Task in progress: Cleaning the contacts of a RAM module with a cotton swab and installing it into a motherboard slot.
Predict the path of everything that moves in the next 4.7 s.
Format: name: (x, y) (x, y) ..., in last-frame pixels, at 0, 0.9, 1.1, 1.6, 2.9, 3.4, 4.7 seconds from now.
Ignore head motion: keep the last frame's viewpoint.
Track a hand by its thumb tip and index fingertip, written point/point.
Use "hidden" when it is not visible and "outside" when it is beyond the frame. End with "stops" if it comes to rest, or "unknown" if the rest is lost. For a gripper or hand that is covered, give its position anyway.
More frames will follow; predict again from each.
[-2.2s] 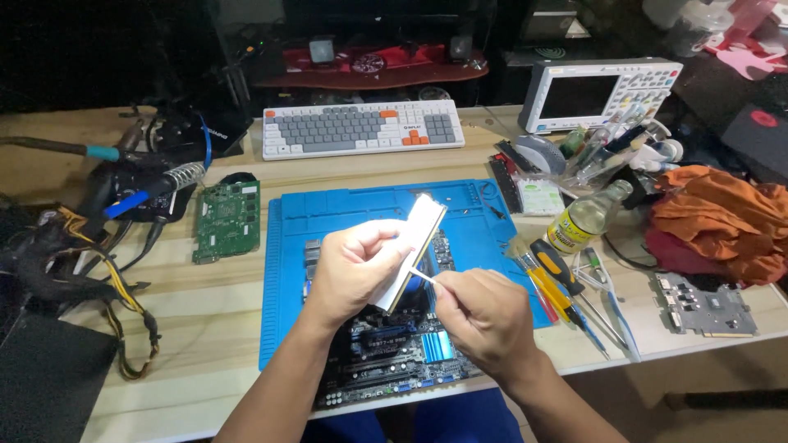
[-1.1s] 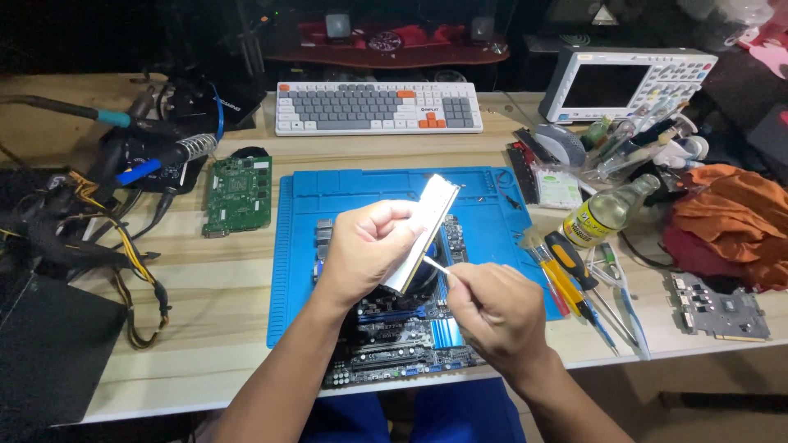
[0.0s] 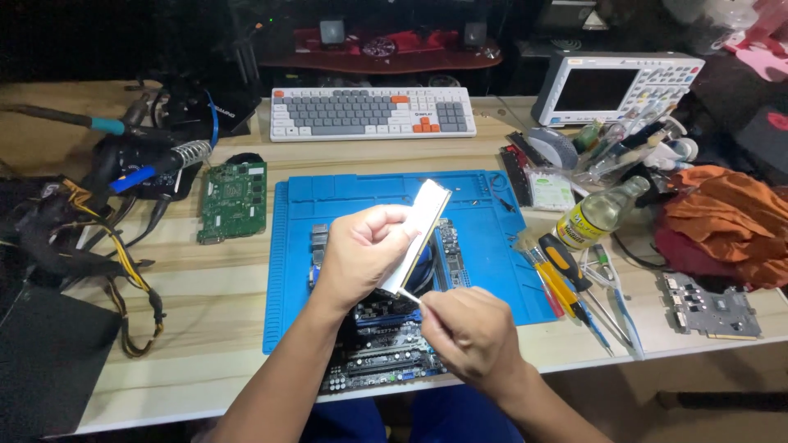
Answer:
white RAM module: (415, 239) (406, 244) (399, 239) (334, 211) (356, 219) (352, 218) (425, 365)
white cotton swab: (412, 298) (445, 295) (456, 297) (513, 281) (505, 284) (522, 274) (530, 275)
left hand: (417, 230)/(424, 218) (407, 234)/(413, 226) (398, 231)/(405, 221) (335, 201)/(336, 188) (358, 212)/(349, 207) (353, 209)/(345, 203) (404, 360)/(397, 353)
right hand: (426, 308)/(429, 327) (460, 299)/(449, 318) (473, 297)/(462, 322) (518, 294)/(507, 285) (517, 304)/(525, 293) (536, 289)/(539, 294) (468, 391)/(461, 372)

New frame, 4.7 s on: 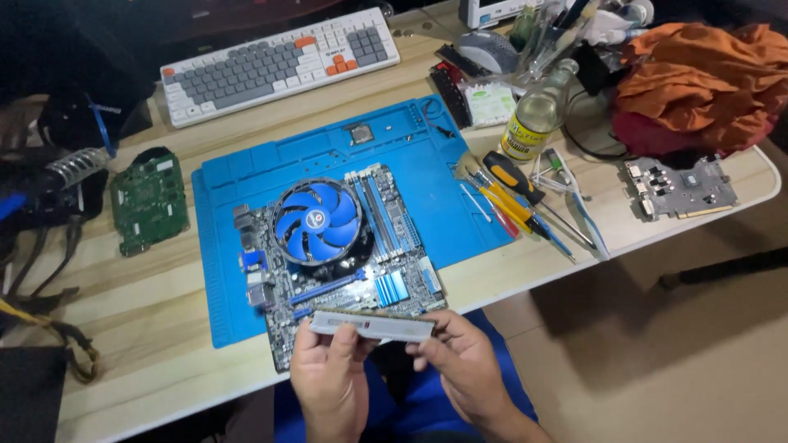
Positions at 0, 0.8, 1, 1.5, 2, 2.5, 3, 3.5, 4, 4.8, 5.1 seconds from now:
white RAM module: (372, 326) (411, 334) (437, 382) (473, 343) (453, 302) (427, 342) (397, 357) (452, 368) (457, 215) (452, 233) (427, 221)
motherboard with blue fan: (335, 261) (335, 261) (335, 261) (335, 261) (338, 267) (331, 267) (328, 262) (294, 268) stops
left hand: (346, 328)/(341, 321) (357, 333)/(371, 327) (387, 359)/(400, 357) (319, 329)/(311, 308) (268, 272)/(235, 252) (257, 247)/(237, 219) (265, 219)/(253, 185) (232, 272)/(219, 255) (289, 330)/(282, 319) stops
right hand: (420, 341)/(415, 323) (465, 345)/(463, 333) (480, 376)/(467, 393) (476, 361)/(463, 360) (450, 323)/(438, 288) (423, 362)/(410, 322) (392, 375)/(383, 340) (445, 390)/(443, 380) (442, 232)/(435, 212) (445, 246)/(435, 225) (421, 232)/(405, 204)

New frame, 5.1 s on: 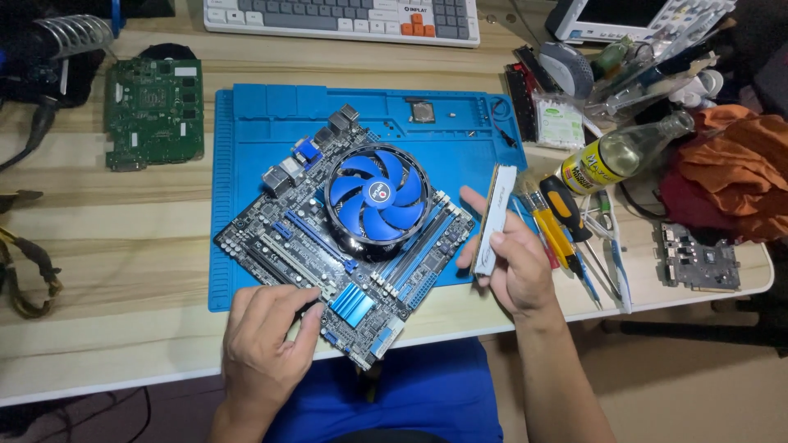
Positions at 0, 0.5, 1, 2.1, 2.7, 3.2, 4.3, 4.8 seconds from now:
white RAM module: (495, 220) (481, 216) (483, 218) (480, 218) (451, 287) (443, 292) (425, 236) (424, 235)
left hand: (320, 305)/(317, 292) (324, 303)/(320, 292) (322, 305)/(319, 293) (386, 319)/(383, 281) (437, 342)/(427, 325) (416, 334)/(417, 323) (399, 275)/(400, 266) (399, 274)/(399, 266)
right hand: (491, 231)/(469, 195) (479, 227)/(457, 199) (477, 230)/(460, 201) (473, 232)/(459, 203) (441, 299)/(463, 253) (461, 279)/(449, 260) (456, 201)/(448, 194) (455, 199)/(449, 192)

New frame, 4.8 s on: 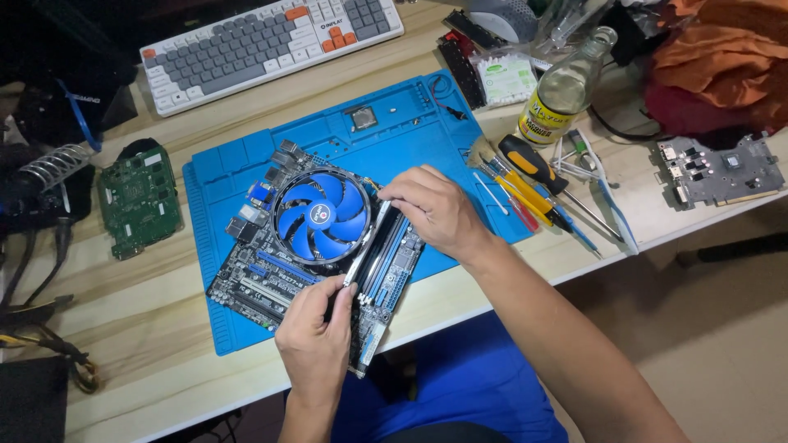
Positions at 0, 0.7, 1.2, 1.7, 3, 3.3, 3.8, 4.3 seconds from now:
white RAM module: (367, 244) (374, 245) (371, 246) (371, 251) (386, 223) (389, 236) (368, 254) (370, 250)
left hand: (349, 288)/(347, 280) (353, 294)/(355, 282) (350, 293)/(351, 282) (350, 327)/(338, 305) (351, 327)/(340, 298) (344, 328)/(338, 301) (347, 322)/(333, 291) (351, 321)/(339, 287)
right hand: (393, 199)/(382, 195) (399, 201)/(386, 197) (395, 210)/(378, 200) (398, 208)/(388, 208) (401, 192)/(394, 189) (404, 198)/(395, 197) (391, 217)/(381, 216) (392, 213)/(384, 217)

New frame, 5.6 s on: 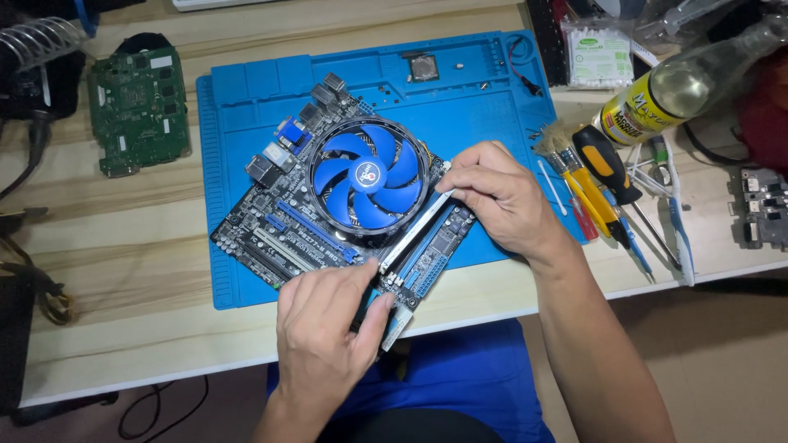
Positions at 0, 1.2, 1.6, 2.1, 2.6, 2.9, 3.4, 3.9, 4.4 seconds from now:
white RAM module: (415, 229) (440, 230) (437, 230) (433, 234) (432, 233) (431, 236) (412, 229) (416, 236) (418, 222)
left hand: (389, 294)/(377, 262) (396, 268)/(393, 254) (395, 268)/(393, 258) (387, 269)/(393, 254) (388, 267)/(396, 254) (385, 267)/(394, 259) (359, 277)/(357, 268) (383, 280)/(380, 268) (383, 273)/(379, 264)
right hand: (451, 190)/(438, 188) (455, 174)/(447, 170) (455, 176)/(444, 172) (452, 178)/(442, 177) (453, 178)/(443, 174) (453, 177)/(444, 174) (453, 160)/(452, 165) (444, 164)/(456, 171) (442, 165)/(455, 172)

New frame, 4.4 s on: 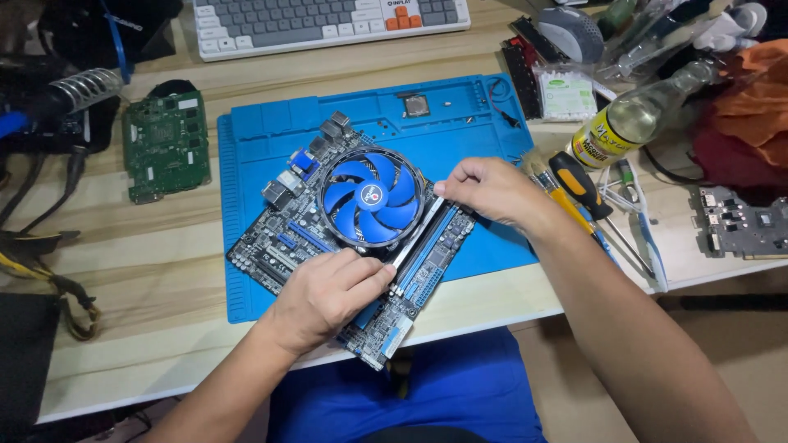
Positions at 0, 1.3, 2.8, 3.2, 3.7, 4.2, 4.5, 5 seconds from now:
motherboard with blue fan: (351, 239) (351, 239) (357, 246) (361, 254) (367, 254) stops
left hand: (388, 282)/(383, 275) (386, 291)/(384, 280) (307, 192)/(279, 180) (292, 212)/(270, 211) (287, 234)/(263, 238) (328, 284)/(313, 268) (407, 278)/(406, 251) (418, 272)/(413, 241)
right hand: (437, 189)/(449, 195) (449, 212)/(448, 187) (386, 381)/(377, 382) (417, 371)/(415, 357) (449, 347)/(473, 354) (474, 214)/(465, 226) (433, 158)/(418, 162) (426, 170)/(413, 175)

